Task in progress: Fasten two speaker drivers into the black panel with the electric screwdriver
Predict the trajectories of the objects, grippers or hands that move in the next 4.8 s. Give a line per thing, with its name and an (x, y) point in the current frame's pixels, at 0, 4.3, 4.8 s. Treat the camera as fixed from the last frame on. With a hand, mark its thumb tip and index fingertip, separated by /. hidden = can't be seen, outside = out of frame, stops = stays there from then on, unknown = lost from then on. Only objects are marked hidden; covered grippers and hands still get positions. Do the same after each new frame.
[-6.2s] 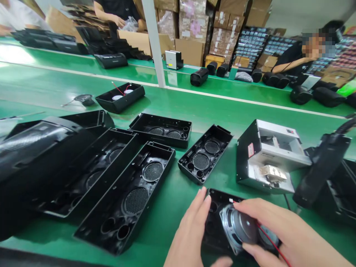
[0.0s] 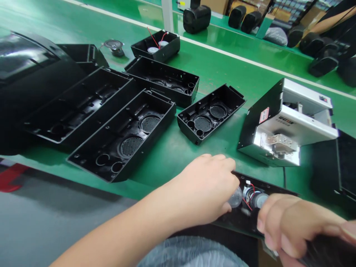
round silver speaker driver: (235, 197) (229, 192) (229, 191)
left hand: (230, 205)/(226, 193) (224, 200)/(224, 193) (222, 201)/(223, 193)

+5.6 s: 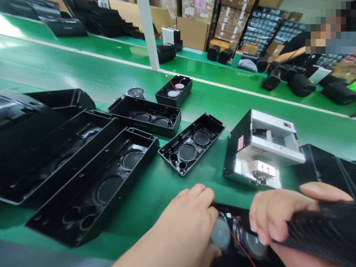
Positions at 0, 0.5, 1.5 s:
black speaker panel: (238, 243) (239, 252) (244, 246)
black electric screwdriver: (320, 230) outside hidden
left hand: (217, 255)/(213, 233) (225, 241)/(223, 235) (229, 217)/(228, 225)

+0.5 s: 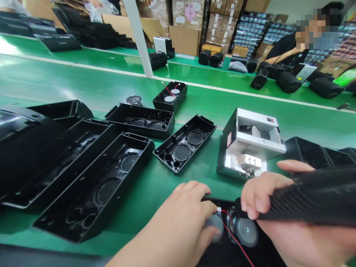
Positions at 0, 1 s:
black speaker panel: (231, 239) (234, 232)
left hand: (218, 230)/(217, 225) (221, 208)/(219, 214)

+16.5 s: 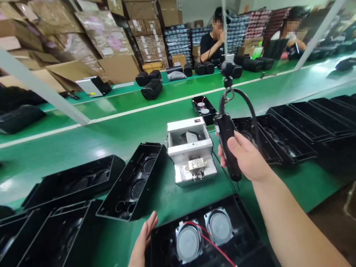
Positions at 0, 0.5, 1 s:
right hand: (226, 137)/(219, 142) (225, 139)/(219, 147) (222, 146)/(218, 143)

